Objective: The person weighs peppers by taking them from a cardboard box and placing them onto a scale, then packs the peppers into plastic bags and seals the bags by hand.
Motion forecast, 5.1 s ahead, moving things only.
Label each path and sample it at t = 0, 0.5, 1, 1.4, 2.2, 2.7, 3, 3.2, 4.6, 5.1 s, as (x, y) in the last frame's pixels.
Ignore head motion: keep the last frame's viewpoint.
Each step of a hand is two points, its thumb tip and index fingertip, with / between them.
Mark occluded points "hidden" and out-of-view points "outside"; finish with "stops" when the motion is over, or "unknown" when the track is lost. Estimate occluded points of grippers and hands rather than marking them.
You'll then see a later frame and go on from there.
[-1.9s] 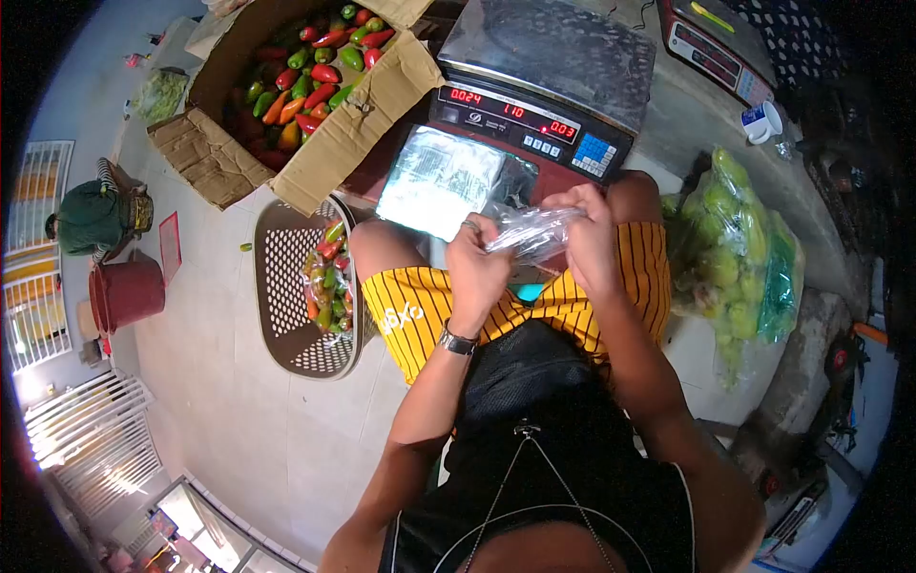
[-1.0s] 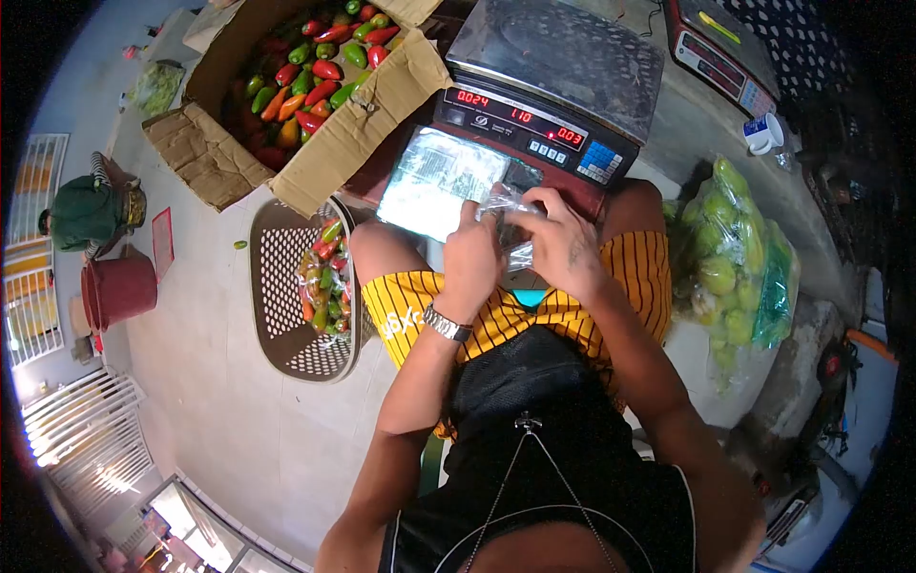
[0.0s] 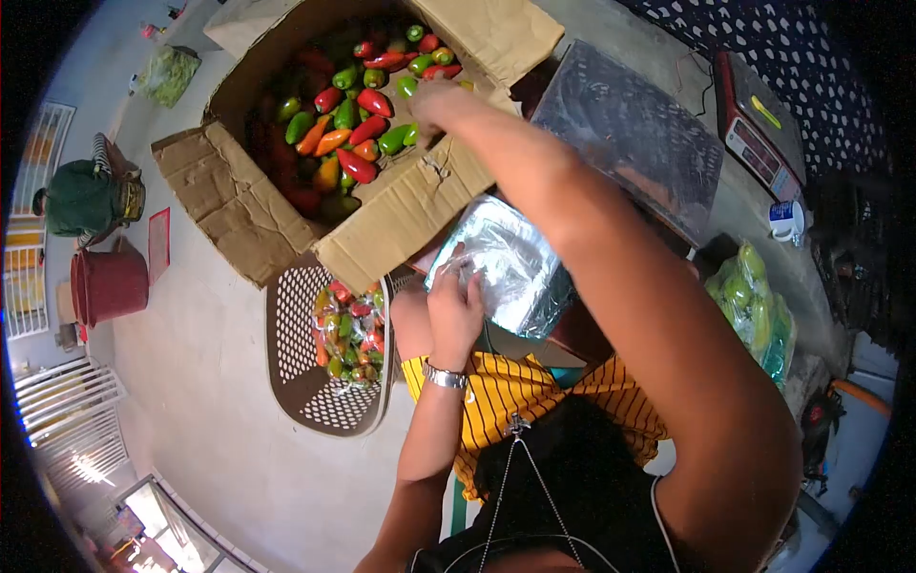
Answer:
clear plastic bag: (494, 269) (495, 270) (495, 265) (495, 267) (510, 267) (509, 265) (500, 271) (483, 282) (515, 269) (510, 266)
plump green pepper: (396, 139) (396, 139) (386, 139) (467, 129) (652, 135) (657, 145) (632, 148) stops
short red pepper: hidden hidden hidden hidden (667, 118) (673, 125) (669, 141) stops
tapered red pepper: (356, 166) (356, 166) (356, 166) (356, 166) (356, 166) (356, 166) (356, 166) (356, 166) (677, 142) (683, 180)
long red pepper: (368, 129) (368, 129) (368, 129) (368, 129) (368, 129) (368, 129) (368, 129) hidden (644, 154) (651, 183)
left hand: (476, 275)/(465, 259) (480, 280)/(472, 271) (480, 277)/(474, 265) (485, 274)/(483, 261) (492, 277)/(492, 268) (483, 276)/(483, 268) (479, 277)/(480, 268) (479, 284)/(481, 273) (492, 275)/(492, 271) (486, 284)/(490, 274)
right hand: (423, 133)/(413, 102) (435, 130)/(432, 97) (399, 161)/(373, 118) (402, 153)/(400, 121) (635, 146)/(647, 119) (633, 150)/(655, 108) (433, 102)/(446, 75) (346, 128)/(364, 117) (642, 168)/(661, 145) (656, 203)/(675, 172)

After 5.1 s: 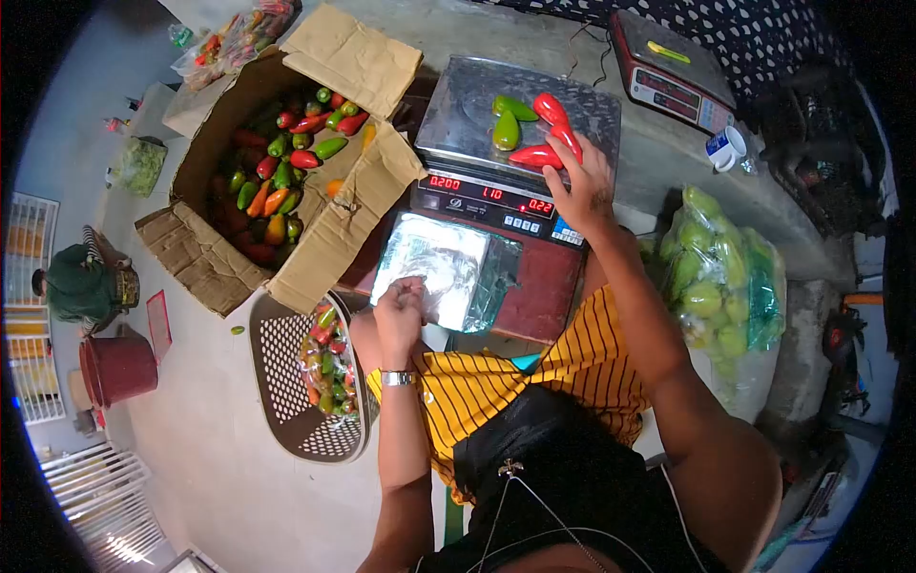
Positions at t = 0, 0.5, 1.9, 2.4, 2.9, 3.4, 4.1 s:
clear plastic bag: (435, 269) (437, 273) (426, 275) (427, 285) (433, 309) (427, 292) (443, 269)
long red pepper: (535, 155) (538, 163) (284, 142) (323, 179) stops
orange pepper: (275, 201) (275, 201) (275, 201) (275, 201) (275, 201) (267, 219) (541, 163)
right hand: (548, 171)/(554, 136) (553, 181)/(562, 138) (281, 153)/(308, 153) (282, 216)/(279, 211) (299, 247)/(305, 223) (263, 214)/(266, 199) (537, 173)/(552, 157)

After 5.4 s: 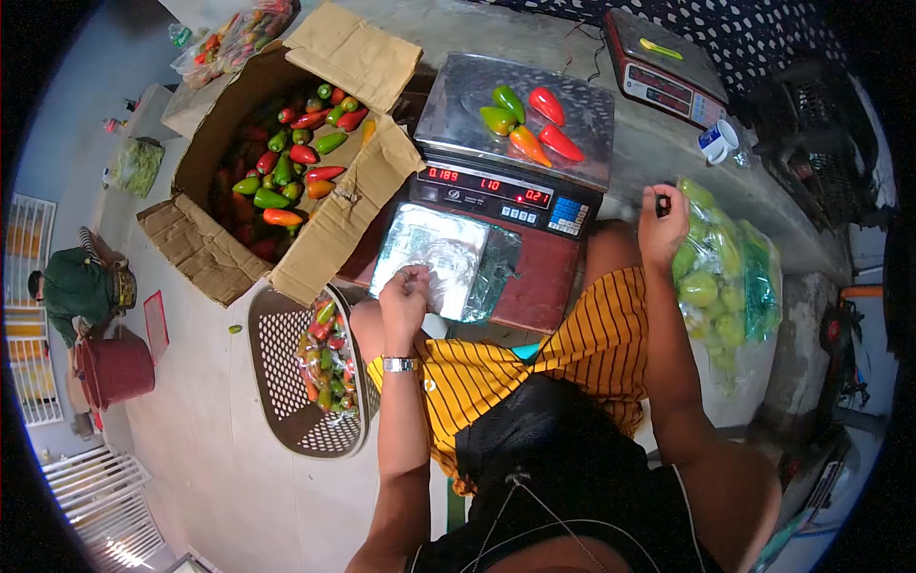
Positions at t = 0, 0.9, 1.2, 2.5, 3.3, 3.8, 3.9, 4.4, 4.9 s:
clear plastic bag: (438, 262) (465, 257) (483, 242) (497, 256) (526, 263) (529, 248) (532, 246) (533, 252) (533, 293)
plump green pepper: (497, 120) (497, 120) (497, 120) (529, 121) (523, 259) (551, 227) (543, 243) (534, 261) (518, 286)
slim green pepper: (510, 102) (510, 102) (510, 102) (541, 97) hidden hidden hidden hidden hidden
short red pepper: (547, 106) (547, 106) (547, 106) hidden (540, 267) hidden hidden hidden hidden
tapered red pepper: (560, 143) (552, 137) (565, 174) (510, 272) (536, 267) (554, 264) (556, 266) hidden hidden
orange pepper: (528, 145) (526, 142) (545, 163) (483, 255) hidden hidden hidden (551, 263) (540, 286)
left hand: (425, 274)/(425, 271) (442, 271)/(430, 252) (460, 257)/(442, 227) (478, 260)/(459, 213) (516, 261)/(480, 204) (508, 238)/(468, 235) (498, 228)/(460, 235) (493, 229)/(463, 222) (566, 244)/(516, 221)
right hand: (649, 188)/(657, 190) (525, 155)/(538, 126) (537, 179)/(544, 158) (517, 134)/(522, 108) (509, 237)/(497, 230) (536, 184)/(562, 185) (534, 191)/(562, 193) (591, 215)/(600, 201) (534, 238)/(531, 204)

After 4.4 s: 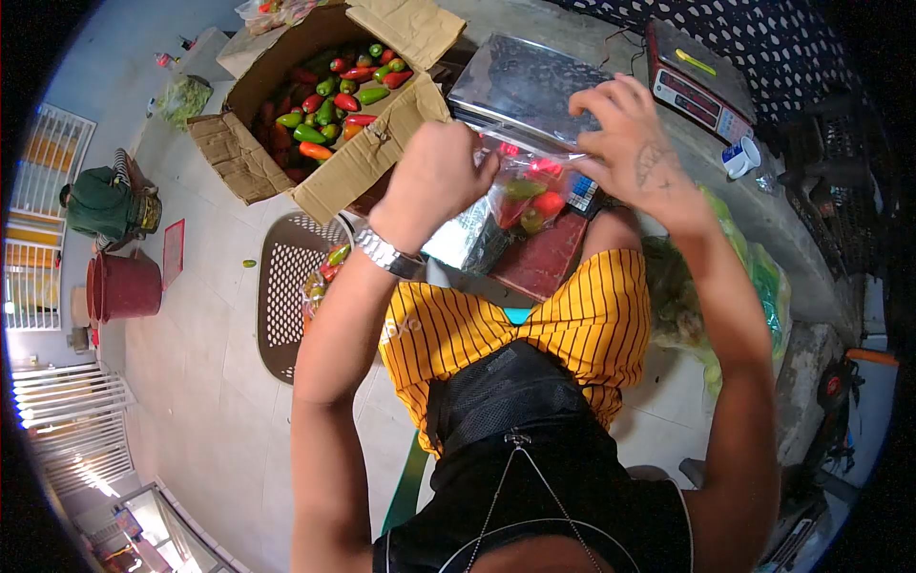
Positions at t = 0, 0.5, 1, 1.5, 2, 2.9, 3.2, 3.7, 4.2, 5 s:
clear plastic bag: (527, 186) (517, 210) (505, 176) (531, 175) (520, 233) (470, 298) (472, 292) (492, 282) (498, 206) (564, 192)
plump green pepper: (524, 189) (508, 212) (494, 234) hidden hidden (450, 311) (468, 308) (496, 302) (523, 266) (569, 203)
orange pepper: (545, 206) (528, 214) hidden hidden hidden hidden hidden hidden hidden (585, 177)
left hand: (493, 160)/(469, 153) (555, 178)/(514, 154) (480, 197)/(445, 125) (535, 275)/(513, 174) (531, 254)/(529, 234) (482, 269)/(474, 287) (473, 293)/(468, 285) (458, 255)/(468, 266) (472, 197)/(470, 199) (528, 188)/(531, 193)
right hand: (583, 160)/(592, 150) (517, 147)/(517, 120) (492, 172)/(478, 161) (499, 165)/(493, 187) (504, 203)/(491, 188) (513, 255)/(533, 261) (515, 306)/(530, 308) (558, 194)/(571, 216) (505, 234)/(504, 262) (511, 253)/(494, 264)

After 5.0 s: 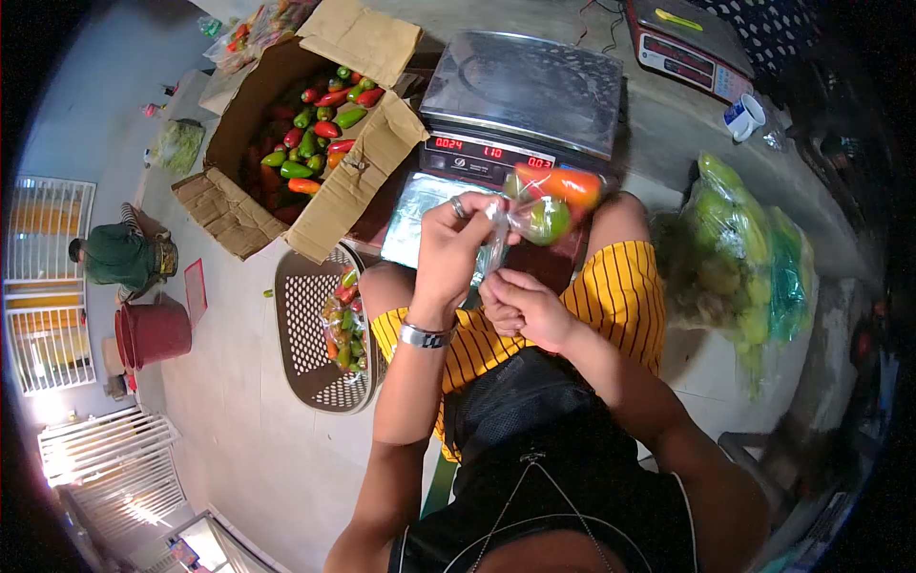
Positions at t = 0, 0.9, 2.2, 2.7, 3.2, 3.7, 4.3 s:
clear plastic bag: (541, 205) (564, 239) (524, 208) (500, 347) (518, 302) (515, 305) (510, 320)
plump green pepper: (545, 219) (568, 215) (531, 204) (507, 376) (507, 333) (506, 300) (495, 321)
orange pepper: (561, 185) hidden (500, 178) (463, 328) (504, 313) (514, 322) (497, 339)
left hand: (500, 208)/(506, 211) (516, 258)/(523, 256) (505, 233)/(503, 224) (492, 303)/(498, 281) (516, 283)/(525, 272) (509, 274)/(522, 273) (510, 299)/(518, 303)
right hand: (492, 279)/(477, 293) (503, 305)/(494, 322) (524, 267)/(510, 273) (530, 300)/(523, 284) (531, 275)/(522, 261) (535, 269)/(528, 261) (537, 273)/(520, 251)

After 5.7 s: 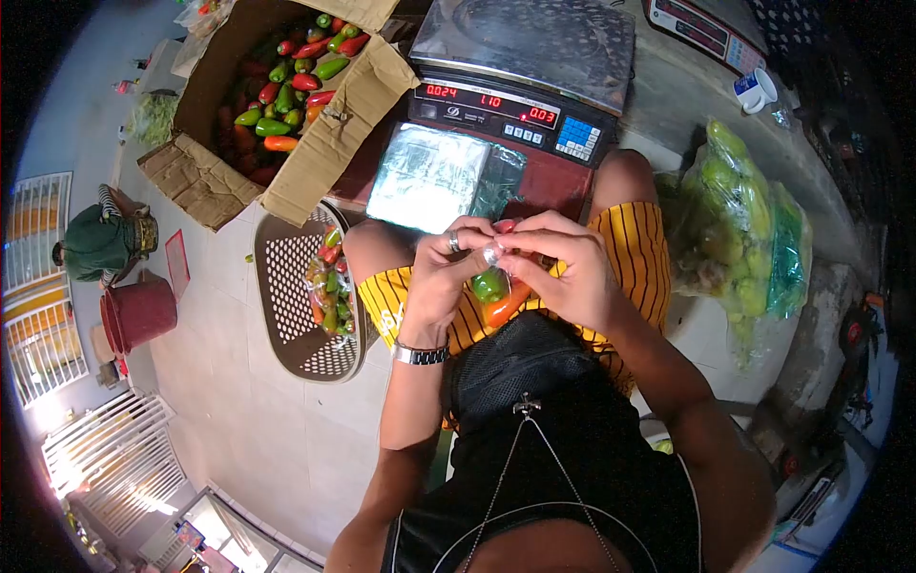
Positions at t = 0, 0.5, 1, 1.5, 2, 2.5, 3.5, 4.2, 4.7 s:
clear plastic bag: (501, 289) (503, 295) (516, 262) (525, 193) (526, 192) (524, 193) (517, 209) (488, 280) (329, 265)
orange pepper: (505, 304) (505, 311) (520, 272) (546, 190) (547, 189) (544, 192) hidden hidden hidden
left hand: (496, 255)/(500, 246) (500, 257)/(503, 249) (503, 226)/(502, 220) (514, 216)/(515, 213) (514, 220)/(515, 213) (513, 225)/(515, 221) (507, 207)/(515, 205) (473, 265)/(477, 263) (308, 242)/(313, 240)
right hand: (510, 257)/(506, 242) (521, 257)/(515, 247) (523, 249)/(531, 224) (523, 226)/(527, 209) (524, 226)/(531, 208) (526, 225)/(530, 213) (536, 210)/(531, 201) (496, 219)/(493, 216) (507, 206)/(510, 199)

